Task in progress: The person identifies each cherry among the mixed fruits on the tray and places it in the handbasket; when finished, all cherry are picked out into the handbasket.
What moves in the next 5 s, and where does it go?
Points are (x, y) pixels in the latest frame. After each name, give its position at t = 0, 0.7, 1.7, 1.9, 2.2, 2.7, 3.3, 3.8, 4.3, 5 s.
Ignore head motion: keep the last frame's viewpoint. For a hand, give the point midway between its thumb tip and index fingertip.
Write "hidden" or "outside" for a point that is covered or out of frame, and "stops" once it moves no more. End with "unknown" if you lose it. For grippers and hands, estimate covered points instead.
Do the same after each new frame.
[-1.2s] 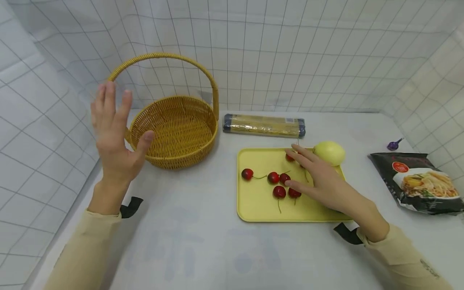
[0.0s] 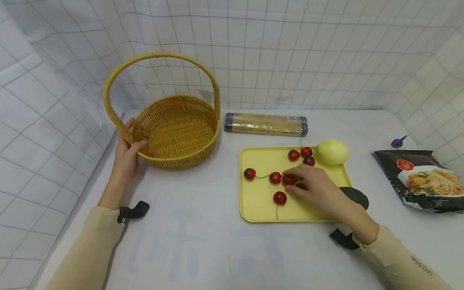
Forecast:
wicker handbasket: (175, 130) (179, 134) (187, 138) stops
dark red cherry: (288, 180) (299, 176) (261, 139) (249, 132) (235, 138) (204, 125) stops
red and black cherry: (275, 178) (289, 181) (287, 173) stops
left hand: (133, 128) (133, 132) (142, 135) stops
right hand: (277, 183) (288, 178) (251, 142) (238, 137) (224, 141) (224, 136) (259, 125) (243, 154) (239, 171) (241, 174)

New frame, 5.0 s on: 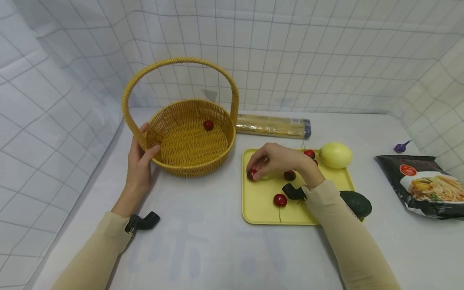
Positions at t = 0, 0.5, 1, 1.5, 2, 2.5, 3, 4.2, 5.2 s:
red and black cherry: (252, 174) (253, 168) (250, 158) (233, 145) (201, 146) stops
red cherry: (297, 157) (297, 157) (297, 157) (297, 157) (297, 157) (297, 157) (297, 157) (285, 157) (251, 130)
right hand: (244, 175) (243, 171) (241, 159) (231, 142) (231, 139) (255, 130) (279, 136) (273, 159) (242, 129)

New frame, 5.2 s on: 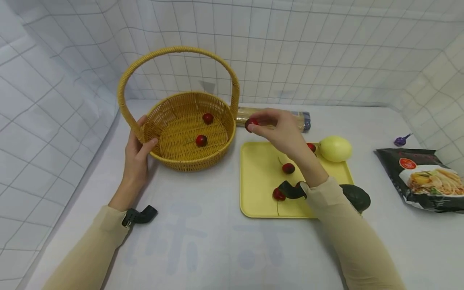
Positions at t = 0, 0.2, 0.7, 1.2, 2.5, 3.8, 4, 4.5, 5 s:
red cherry: (252, 124) (241, 122) (202, 150) stops
red and black cherry: (311, 160) (311, 160) (311, 160) (311, 160) (311, 160) (276, 163) (271, 164) (264, 158) (242, 133)
right hand: (242, 124) (231, 121) (224, 126) (224, 131) (297, 140) (269, 164) (262, 166) (257, 161) (233, 136)

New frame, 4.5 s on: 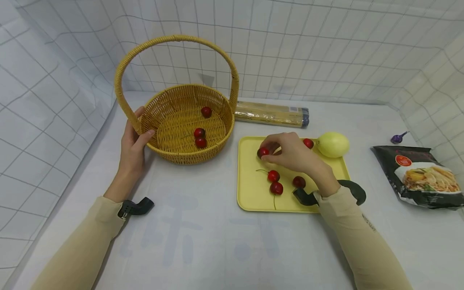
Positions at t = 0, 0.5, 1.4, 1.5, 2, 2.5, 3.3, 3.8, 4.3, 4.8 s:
red and black cherry: (263, 152) (242, 126) (215, 120) stops
bright red cherry: (308, 143) (308, 143) (308, 143) hidden hidden hidden (307, 146) (310, 151) (312, 153) (285, 154)
right hand: (255, 156) (232, 130) (251, 129) (259, 130) (288, 131) (294, 136) (294, 143) (295, 142) (297, 156) (274, 155)

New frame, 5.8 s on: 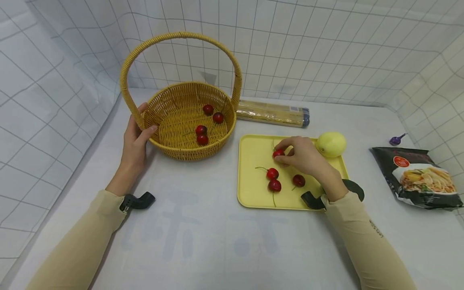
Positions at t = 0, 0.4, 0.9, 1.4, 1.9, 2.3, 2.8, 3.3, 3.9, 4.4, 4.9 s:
bright red cherry: (278, 154) (277, 152) (258, 133) (214, 128) (186, 140) (196, 141) (209, 143) stops
red and black cherry: (272, 174) (272, 174) (272, 174) (272, 174) (272, 174) (272, 174) (272, 174) (272, 174) (273, 171) (274, 166) (275, 162)
right hand: (268, 156) (267, 155) (247, 136) (204, 132) (177, 139) (194, 132) (243, 136) (266, 151) (261, 170) (263, 169) (264, 165)

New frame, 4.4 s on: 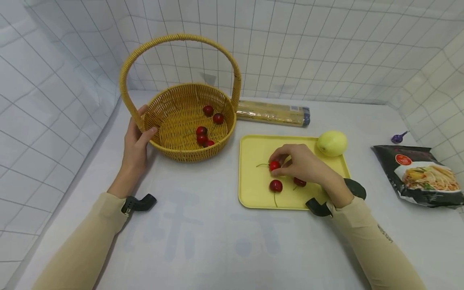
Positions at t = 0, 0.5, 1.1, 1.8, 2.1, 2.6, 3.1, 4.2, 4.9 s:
red and black cherry: (275, 166) (276, 162) (275, 158) (277, 146) (265, 129) (209, 128) (177, 139) (171, 131) (171, 131)
right hand: (264, 169) (264, 165) (264, 160) (267, 148) (253, 132) (199, 131) (169, 139) (246, 148) (272, 166)

